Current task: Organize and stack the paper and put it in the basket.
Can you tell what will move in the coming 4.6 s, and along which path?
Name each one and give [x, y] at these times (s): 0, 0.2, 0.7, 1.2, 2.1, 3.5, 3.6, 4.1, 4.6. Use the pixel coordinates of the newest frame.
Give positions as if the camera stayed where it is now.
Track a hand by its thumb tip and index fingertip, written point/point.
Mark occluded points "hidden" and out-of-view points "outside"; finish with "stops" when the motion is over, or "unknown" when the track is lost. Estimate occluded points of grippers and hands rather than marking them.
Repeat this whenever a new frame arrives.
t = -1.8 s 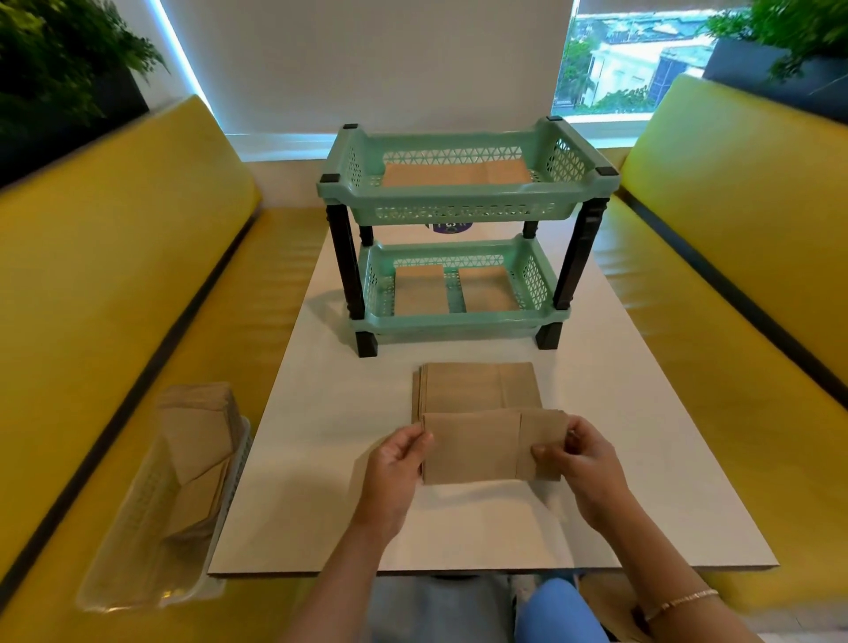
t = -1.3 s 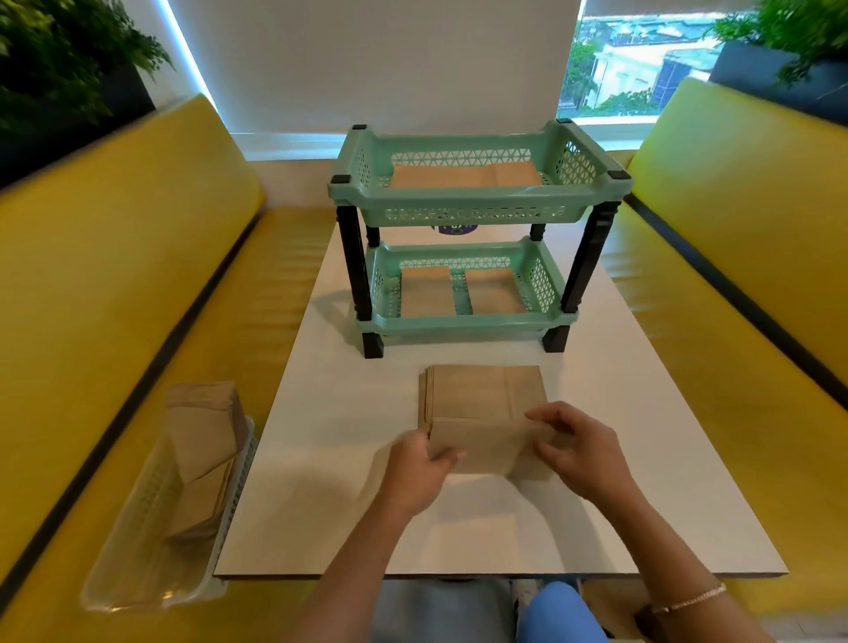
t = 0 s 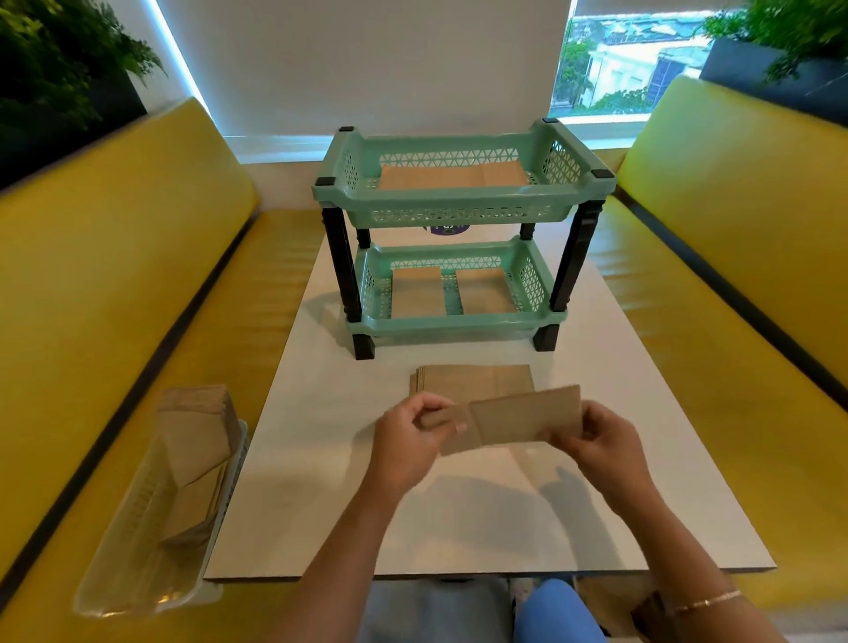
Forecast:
brown paper bag stack: [506, 419] [503, 443] [507, 458] [511, 449] [482, 305] [485, 288] stops
left hand: [464, 423]/[459, 408] [475, 446]/[455, 404] [480, 448]/[449, 395] [478, 430]/[474, 407] [468, 318]/[450, 312] [475, 292]/[464, 296] [478, 289]/[465, 294] [441, 371]/[424, 360] [444, 408]/[426, 393]
right hand: [542, 436]/[549, 412] [534, 455]/[549, 415] [533, 462]/[549, 431] [541, 464]/[544, 428] [501, 333]/[494, 338] [509, 299]/[520, 282] [506, 298]/[521, 280] [525, 376]/[539, 359] [522, 408]/[526, 387]

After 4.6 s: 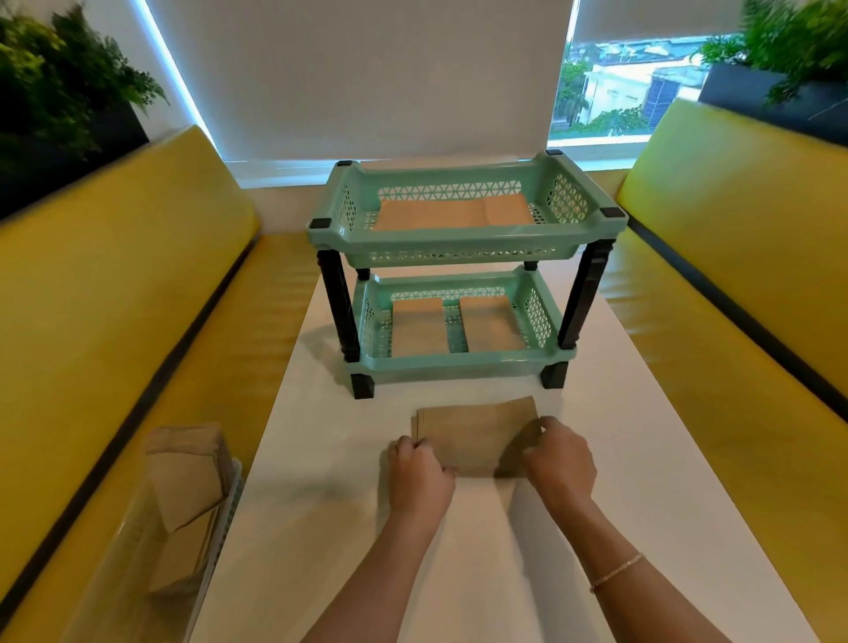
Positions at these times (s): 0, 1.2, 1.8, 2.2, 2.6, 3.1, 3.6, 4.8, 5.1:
brown paper bag stack: [477, 437] [467, 436] [473, 418] [489, 499] [494, 505] [505, 471] [506, 477] [498, 491] [499, 485]
left hand: [447, 456]/[428, 438] [448, 456]/[429, 446] [457, 444]/[389, 411] [458, 491]/[442, 461] [475, 507]/[437, 459] [489, 464]/[478, 447] [495, 493]/[460, 448] [463, 490]/[448, 460] [457, 485]/[469, 459]
right hand: [531, 456]/[535, 432] [523, 427]/[516, 406] [507, 437]/[508, 408] [525, 506]/[530, 463] [530, 506]/[543, 459] [530, 497]/[515, 472] [497, 507]/[508, 461] [546, 498]/[538, 487] [544, 481]/[533, 470]

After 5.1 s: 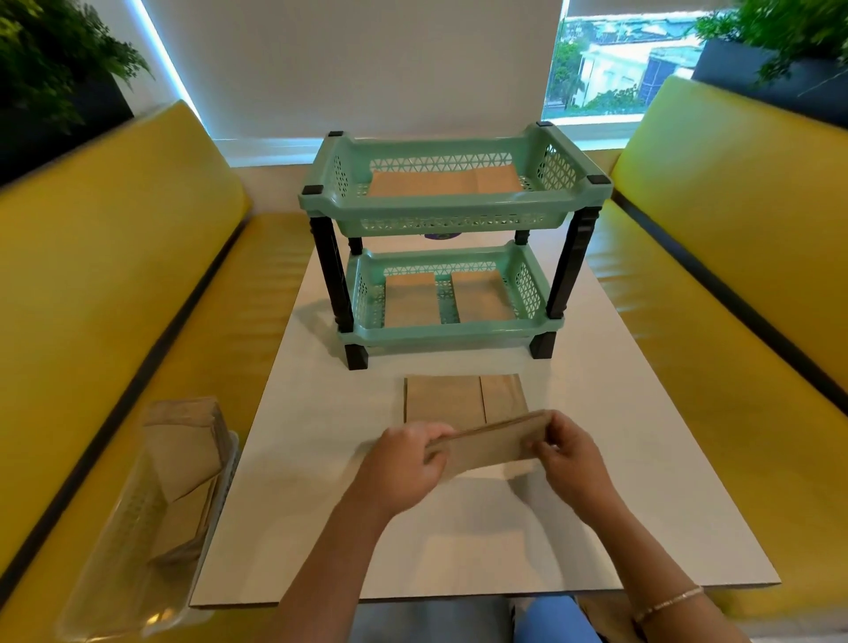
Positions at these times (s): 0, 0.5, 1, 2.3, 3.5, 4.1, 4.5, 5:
brown paper bag stack: [488, 444] [470, 312] [480, 283] [483, 297] stops
brown paper bag stack: [464, 399] [464, 399] [464, 399] [464, 399] [458, 397] [470, 421] [481, 450] [479, 454]
left hand: [447, 444]/[460, 420] [458, 327]/[441, 317] [476, 287]/[453, 293] [451, 345]/[441, 334] [430, 414]/[411, 395] [429, 433]/[427, 413] [451, 465]/[438, 431] [454, 469]/[429, 419]
right hand: [530, 441]/[520, 430] [489, 339]/[487, 339] [497, 288]/[501, 277] [499, 353]/[507, 332] [495, 404]/[506, 389] [508, 435]/[508, 413] [513, 468]/[517, 416] [503, 466]/[510, 417]

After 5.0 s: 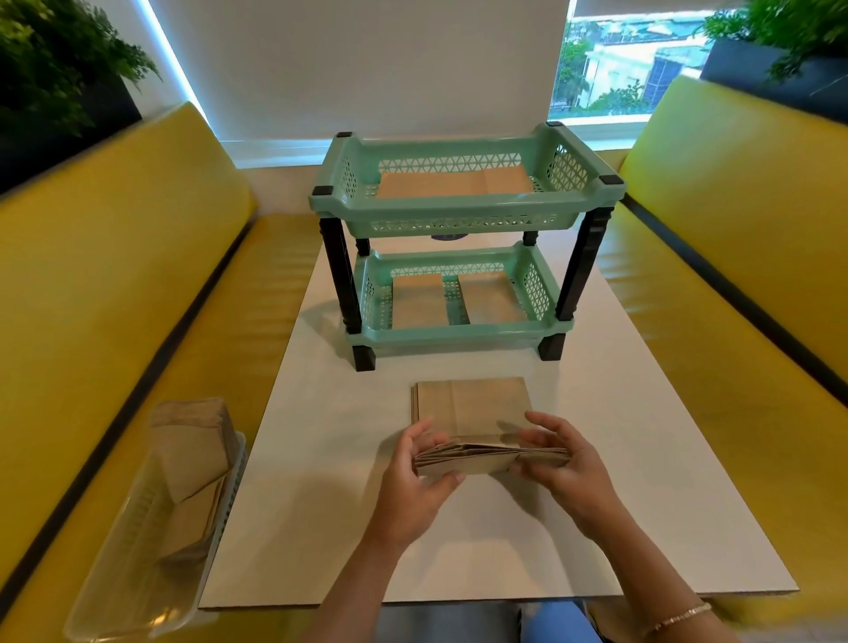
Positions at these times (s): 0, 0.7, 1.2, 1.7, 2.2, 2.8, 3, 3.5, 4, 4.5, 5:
brown paper bag stack: [490, 457] [482, 454] [475, 482] [476, 484] [465, 414] [478, 422] [485, 435] [495, 448] [487, 425] [481, 432] [432, 288]
left hand: [463, 472]/[438, 421] [464, 435]/[461, 417] [446, 437]/[451, 425] [434, 450]/[431, 427] [421, 422]/[424, 406] [469, 453]/[465, 420] [439, 428]/[426, 408] [474, 445]/[460, 426] [461, 426]/[447, 404] [469, 448]/[450, 428] [421, 301]/[399, 285]
right hand: [513, 470]/[520, 419] [514, 460]/[516, 420] [506, 459]/[507, 428] [516, 466]/[515, 432] [544, 454]/[548, 450] [500, 473]/[511, 454] [540, 456]/[537, 437] [530, 452]/[533, 407] [543, 450]/[537, 444] [502, 451]/[495, 438] [448, 310]/[457, 285]

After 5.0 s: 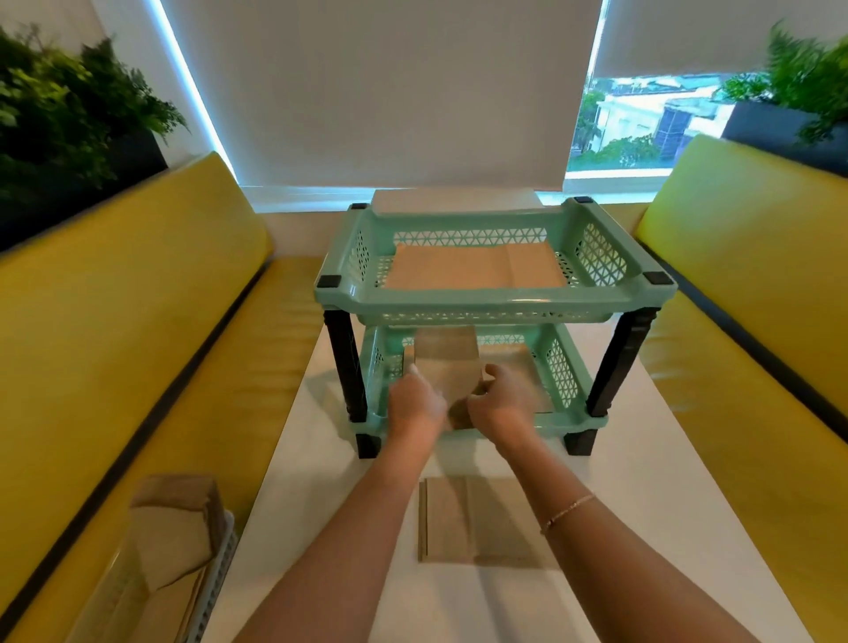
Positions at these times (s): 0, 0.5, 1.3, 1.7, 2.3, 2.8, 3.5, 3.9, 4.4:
brown paper bag stack: [447, 369] [433, 369] [431, 375] stops
brown paper bag stack: [484, 521] [484, 521] [484, 521] [485, 522] [488, 516] [519, 526] [497, 514] [516, 556] [497, 515]
left hand: [434, 388]/[410, 365] [422, 390]/[403, 377] [445, 397]/[431, 376] [444, 531]/[419, 511] [454, 537]/[445, 502] [480, 554]/[457, 511] [483, 515]/[462, 487] [495, 552]/[487, 533] [474, 516]/[454, 489]
right hand: [464, 401]/[475, 370] [441, 395]/[456, 375] [482, 414]/[482, 387] [522, 539]/[550, 513] [519, 526]/[564, 499] [537, 523]/[546, 491] [499, 525]/[503, 493] [512, 554]/[529, 516] [560, 518]/[558, 480]

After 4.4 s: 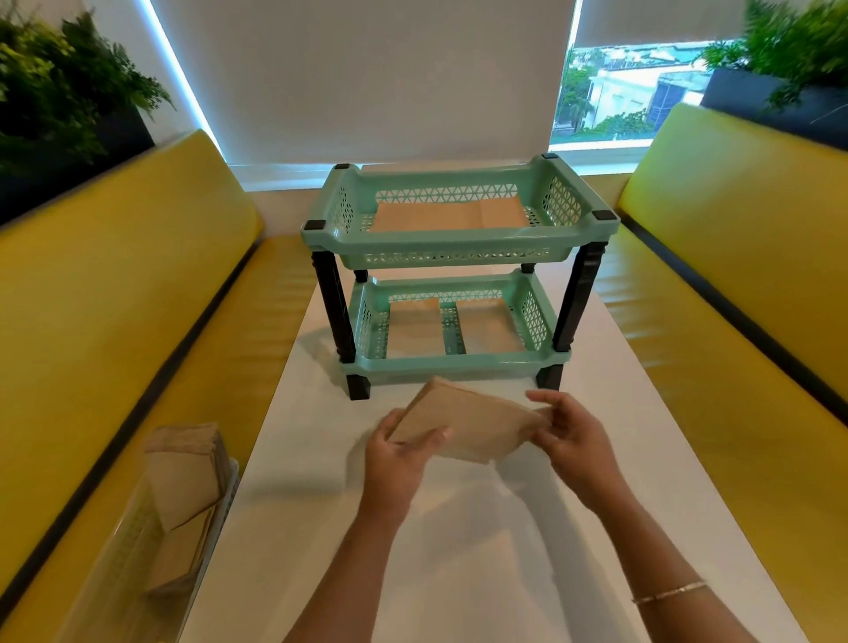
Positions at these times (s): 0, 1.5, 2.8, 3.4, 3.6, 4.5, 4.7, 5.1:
brown paper bag stack: [466, 422] [487, 376] [485, 319] stops
thick bundle of brown paper bags: [178, 554] [178, 554] [178, 554] [178, 554] [178, 554] [207, 546] [204, 546] [159, 528]
left hand: [450, 429]/[432, 408] [464, 406]/[452, 392] [473, 338]/[465, 335] [351, 362]/[353, 345] [201, 441]/[202, 436] [189, 537]/[198, 548] [188, 544]/[194, 542] [124, 525]/[127, 536]
right hand: [525, 432]/[522, 398] [514, 397]/[510, 388] [497, 341]/[501, 337] [362, 341]/[358, 336] [241, 403]/[237, 405] [171, 484]/[169, 484] [172, 478]/[173, 476] [150, 454]/[158, 450]

